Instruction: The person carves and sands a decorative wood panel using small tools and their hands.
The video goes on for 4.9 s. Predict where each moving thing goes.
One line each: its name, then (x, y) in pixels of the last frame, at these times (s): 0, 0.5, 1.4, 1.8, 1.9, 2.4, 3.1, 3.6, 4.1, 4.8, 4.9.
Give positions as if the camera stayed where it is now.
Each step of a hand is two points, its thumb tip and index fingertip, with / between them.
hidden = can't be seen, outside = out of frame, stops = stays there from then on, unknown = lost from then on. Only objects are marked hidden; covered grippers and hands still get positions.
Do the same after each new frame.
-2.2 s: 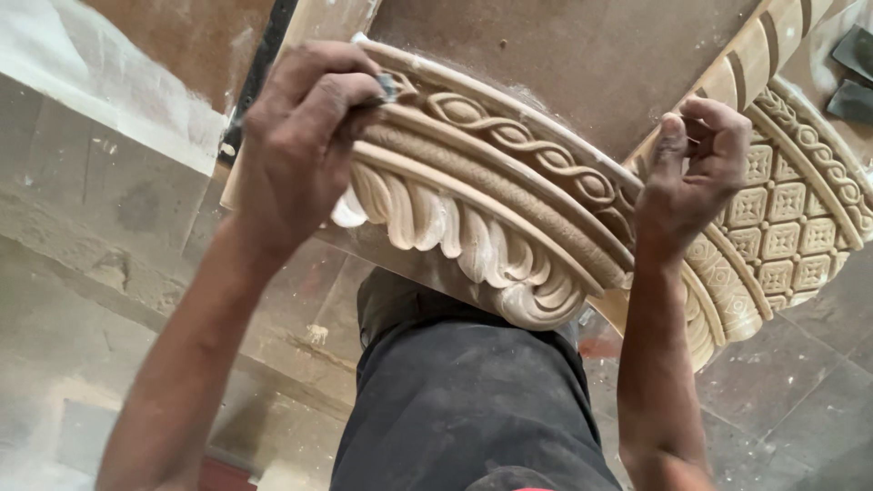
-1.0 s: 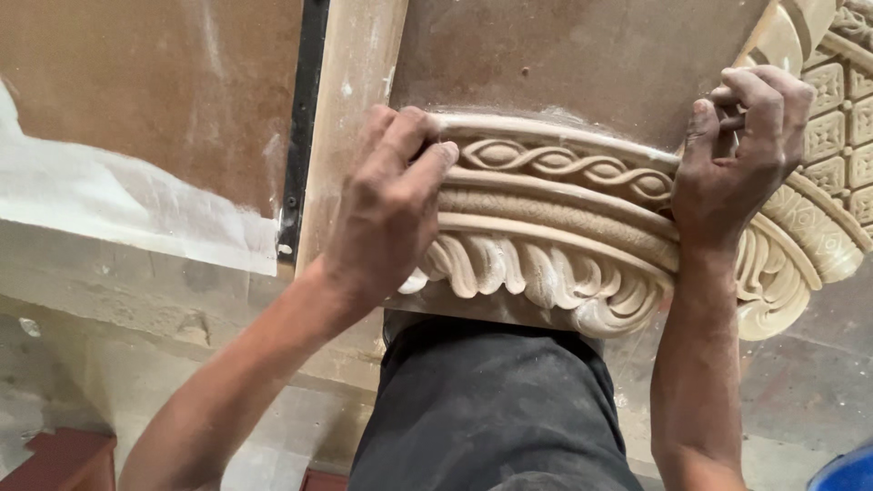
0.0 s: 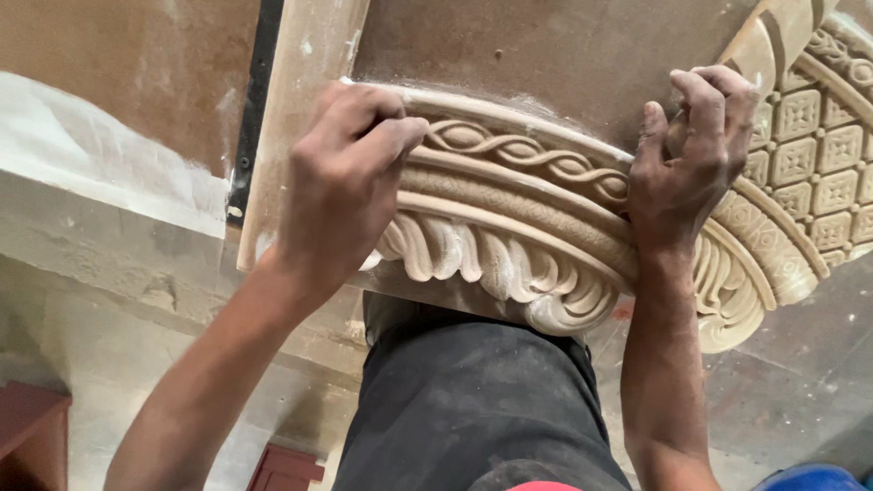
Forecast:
left hand: (416, 128)/(424, 120) (415, 131)/(430, 116) (435, 135)/(424, 122) (431, 140)/(427, 129) (432, 109)/(419, 110) (445, 111)/(433, 119) (409, 145)/(428, 140) (431, 155)/(432, 151) (418, 100)/(462, 94) (396, 124)/(423, 132) (402, 122)/(427, 128)
right hand: (658, 113)/(670, 91) (677, 110)/(701, 70) (679, 111)/(707, 75) (682, 126)/(717, 81) (685, 123)/(720, 86) (674, 127)/(714, 87) (677, 131)/(703, 89) (674, 121)/(699, 84) (679, 120)/(706, 81) stops

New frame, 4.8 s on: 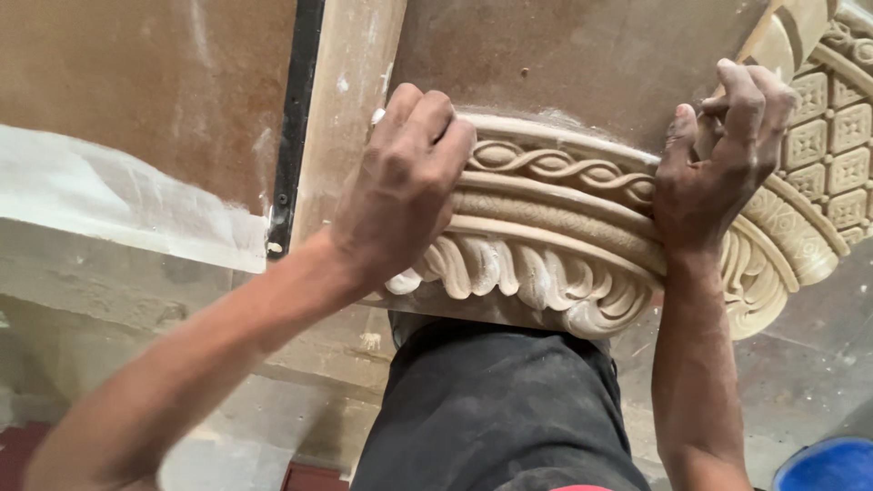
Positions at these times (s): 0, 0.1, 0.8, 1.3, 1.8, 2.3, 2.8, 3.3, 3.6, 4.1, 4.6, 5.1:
left hand: (416, 144)/(444, 149) (423, 141)/(447, 145) (483, 155)/(471, 166) (484, 147)/(497, 149) (451, 144)/(470, 138) (509, 145)/(509, 125) (517, 149)/(529, 145) (492, 167)/(507, 158) (496, 173)/(519, 158) (505, 150)/(524, 156) (534, 168)/(550, 153) (533, 183)/(542, 161)
right hand: (699, 123)/(717, 80) (697, 120)/(714, 79) (674, 117)/(698, 82) (645, 112)/(676, 67) (634, 108)/(654, 72) (627, 99)/(642, 60) (625, 109)/(645, 71) (620, 106)/(643, 71) (619, 102)/(638, 71) (617, 97)/(631, 65) (612, 102)/(631, 72) (631, 99)/(649, 66)

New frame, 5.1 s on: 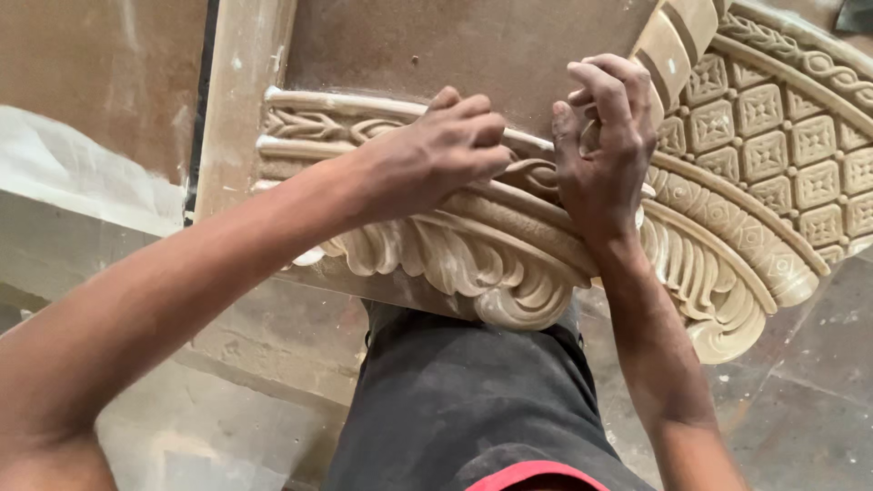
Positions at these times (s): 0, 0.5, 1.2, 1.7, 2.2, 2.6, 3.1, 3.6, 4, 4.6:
left hand: (477, 185)/(484, 163) (444, 167)/(451, 162) (483, 176)/(496, 182) (484, 183)/(492, 183) (503, 179)/(509, 176) (493, 165)/(506, 160) (521, 178)/(527, 170) (516, 181)/(538, 181) (523, 178)/(545, 178) (541, 158)/(555, 163)
right hand: (566, 104)/(574, 71) (603, 97)/(615, 74) (613, 109)/(625, 87) (606, 111)/(616, 86) (598, 95)/(611, 70) (603, 95)/(614, 66) (629, 112)/(651, 80) (675, 136)/(692, 118) (667, 122)/(683, 106) (671, 117)/(678, 115)

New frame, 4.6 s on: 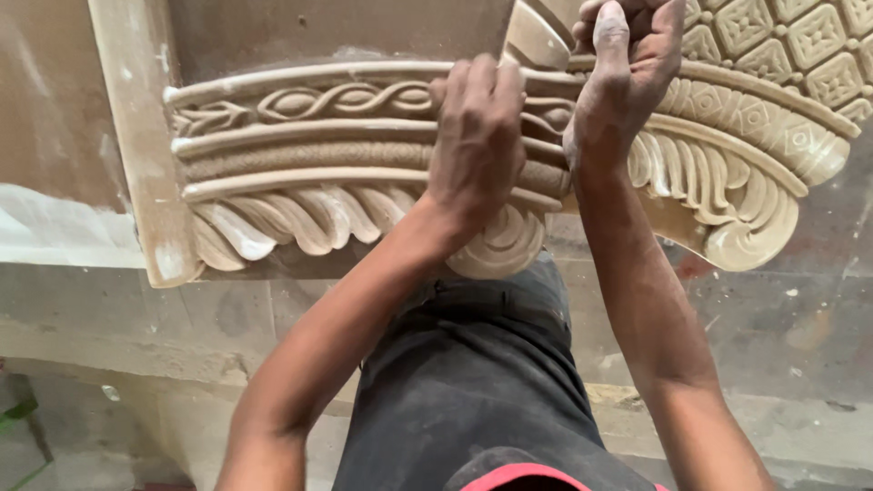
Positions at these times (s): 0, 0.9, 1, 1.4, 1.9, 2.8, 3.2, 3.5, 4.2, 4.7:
small folded gray sandpaper piece: hidden hidden hidden hidden hidden (560, 150) (562, 161) (569, 161) (615, 132) (593, 148)
left hand: (488, 97)/(504, 98) (504, 117)/(498, 124) (494, 122)/(500, 115) (472, 117)/(480, 118) (419, 90)/(427, 95) (533, 58)/(503, 52) (535, 47)/(509, 48) (543, 44)/(512, 48) (535, 40)/(512, 50) (536, 41)/(519, 44)
right hand: (611, 8)/(616, 2) (603, 1)/outside (599, 6)/outside (592, 7)/outside (597, 0)/outside (571, 147)/(570, 144) (560, 166)/(558, 154) (568, 152)/(566, 145) (589, 138)/(618, 118) (585, 188)/(581, 151)

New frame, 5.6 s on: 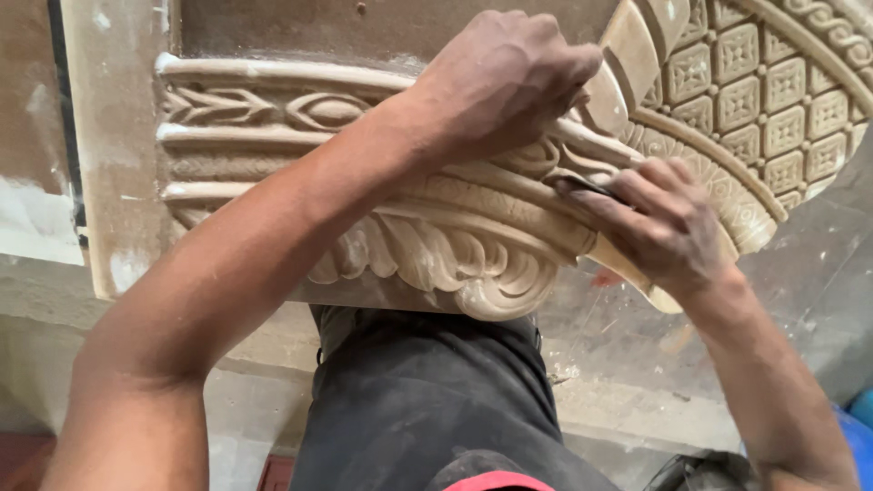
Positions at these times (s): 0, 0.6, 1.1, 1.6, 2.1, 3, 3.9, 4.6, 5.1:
small folded gray sandpaper piece: (578, 184) (566, 154) (581, 149) (558, 130) (560, 129) (558, 124) (571, 133) (572, 134) (559, 137)
left hand: (596, 77)/(565, 75) (580, 66)/(558, 57) (556, 61)/(551, 53) (558, 51)/(560, 41) (538, 118)/(544, 65) (506, 124)/(533, 70) (506, 118)/(531, 78) (499, 115)/(527, 82) (499, 124)/(525, 85)
right hand: (571, 229)/(564, 187) (580, 189)/(554, 168) (574, 176)/(561, 154) (572, 166)/(556, 149) (570, 160)/(554, 140) (571, 149)/(558, 133) (574, 150)/(558, 127) (571, 156)/(554, 136) (563, 158)/(554, 137)

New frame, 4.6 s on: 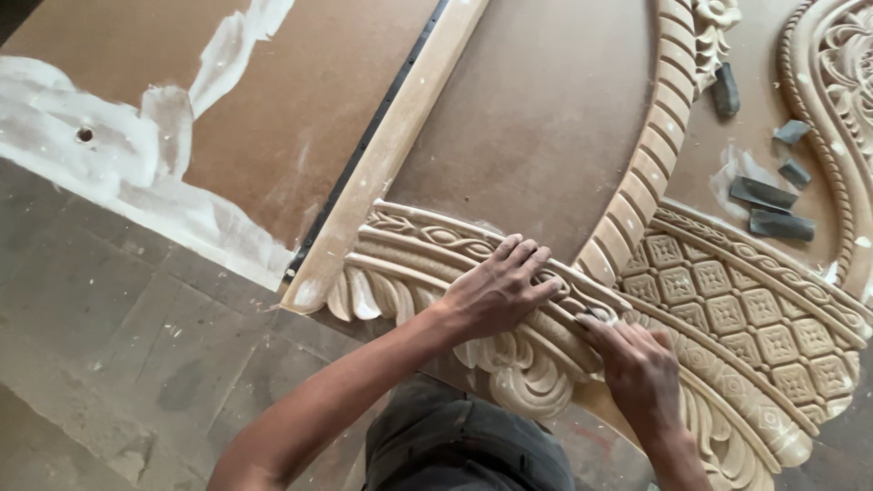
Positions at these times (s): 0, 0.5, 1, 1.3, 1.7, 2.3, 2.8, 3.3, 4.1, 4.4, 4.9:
small folded gray sandpaper piece: (589, 315) (581, 317) (568, 305) (569, 307) (590, 316) (577, 320) (566, 308) (563, 310) (586, 292) (578, 296) (599, 301)
left hand: (537, 294)/(557, 277) (537, 300)/(555, 278) (534, 298)/(555, 276) (536, 300)/(554, 277) (540, 293)/(557, 275) (541, 296)/(557, 275) (539, 297)/(555, 276) (527, 290)/(544, 277) (531, 292)/(549, 276) (536, 291)/(571, 270) (539, 289)/(575, 265)
right hand: (589, 331)/(577, 315) (584, 332)/(577, 318) (578, 328)/(574, 314) (587, 323)/(577, 314) (585, 325)/(571, 317) (583, 330)/(573, 320) (588, 322)/(576, 315) (576, 326)/(572, 319) (600, 308)/(586, 305) (598, 312)/(591, 304) (602, 305)/(590, 302)

